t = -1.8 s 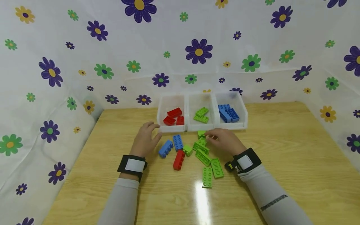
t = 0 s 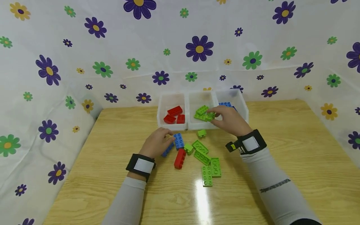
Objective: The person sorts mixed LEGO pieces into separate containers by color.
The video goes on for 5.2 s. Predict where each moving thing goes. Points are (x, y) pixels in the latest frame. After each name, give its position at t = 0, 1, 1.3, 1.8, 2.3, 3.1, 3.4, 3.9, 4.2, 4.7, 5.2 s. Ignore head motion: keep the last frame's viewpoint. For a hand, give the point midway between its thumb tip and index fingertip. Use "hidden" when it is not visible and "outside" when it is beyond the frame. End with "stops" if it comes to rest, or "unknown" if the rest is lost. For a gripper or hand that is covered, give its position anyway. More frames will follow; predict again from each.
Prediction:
small green square brick: (211, 116) (195, 117) stops
small green square brick: (201, 133) (201, 133) (201, 133) (201, 133) (201, 134) (208, 136) (212, 126) (201, 111) (197, 111) stops
left hand: (169, 135) (169, 135) (171, 136) (174, 137) (172, 137) (174, 138) (172, 137) (172, 137) (171, 136) (171, 136) (178, 142)
right hand: (201, 117) (189, 118) (197, 115) (207, 131) (194, 133) (200, 135) (204, 125) (194, 110) (192, 111) (195, 115) (213, 127)

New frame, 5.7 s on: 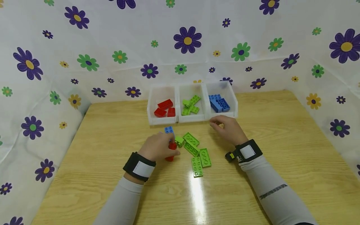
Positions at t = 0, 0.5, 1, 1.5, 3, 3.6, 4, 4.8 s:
long red brick: (172, 150) (175, 147) (164, 128) (167, 103) stops
long blue brick: (157, 138) (157, 138) (157, 138) (157, 138) (158, 141) (159, 131) (181, 136) (184, 136)
left hand: (171, 147) (171, 144) (162, 126) (160, 100) (158, 131) (161, 129) (181, 131) (181, 127)
right hand: (203, 122) (202, 123) (199, 123) (199, 123) (188, 133) (182, 130) (182, 134) (184, 134)

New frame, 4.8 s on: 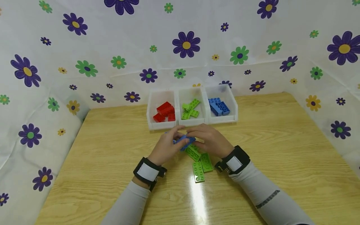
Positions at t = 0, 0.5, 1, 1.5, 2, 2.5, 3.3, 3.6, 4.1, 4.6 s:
long blue brick: (184, 141) (217, 97) (215, 98) stops
flat green plate: (206, 163) (206, 163) (206, 163) (206, 163) (206, 163) (206, 163) (205, 166) (209, 160) (198, 104) (191, 109)
left hand: (181, 131) (164, 124) (155, 122) (151, 122) (150, 123) (151, 124) stops
right hand: (185, 138) (210, 99) (209, 101) (212, 100) (213, 120) (201, 136) (196, 166) (198, 163) (187, 112) (185, 110)

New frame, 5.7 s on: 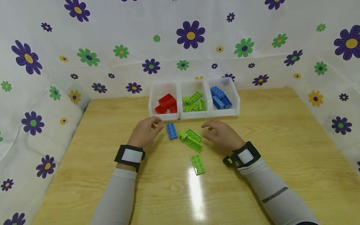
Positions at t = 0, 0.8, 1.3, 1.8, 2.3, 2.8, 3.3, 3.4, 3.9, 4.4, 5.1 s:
long blue brick: (172, 131) (172, 131) (172, 131) (172, 131) (172, 131) (172, 131) (172, 131) (171, 130) (172, 131) (215, 87) (216, 91)
flat green plate: (194, 136) (196, 135) (198, 100) (193, 97) (194, 100) stops
left hand: (158, 123) (159, 123) (159, 123) (158, 123) (160, 124) (160, 123) (157, 123) (158, 123) (155, 120) (154, 110) (156, 114)
right hand: (196, 130) (191, 138) (190, 108) (186, 102) (191, 110) (183, 123) (160, 132) (161, 134) (163, 131) (204, 91) (205, 97)

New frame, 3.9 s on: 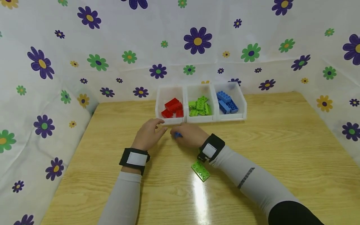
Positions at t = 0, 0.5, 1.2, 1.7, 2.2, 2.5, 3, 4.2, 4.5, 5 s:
long blue brick: (178, 134) (222, 91) (222, 95) (225, 97) stops
small green square brick: (191, 139) (191, 139) (191, 139) (191, 139) (194, 136) (193, 134) (199, 114) (201, 100) stops
left hand: (161, 124) (160, 114) (162, 117) unknown
right hand: (169, 135) (210, 95) (211, 101) (209, 121) (186, 138) (184, 139) (189, 117) (205, 123) (197, 136) (195, 150)

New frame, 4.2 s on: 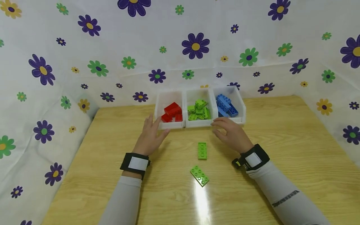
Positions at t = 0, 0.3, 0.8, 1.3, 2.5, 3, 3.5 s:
flat green plate: (202, 151) (202, 151) (202, 154) (205, 131) (200, 114) stops
flat green plate: (199, 176) (199, 176) (199, 176) (199, 176) (199, 176) (197, 174) (200, 168)
right hand: (204, 126) (196, 140) (194, 154) (197, 134) (186, 150) (184, 172) (190, 163)

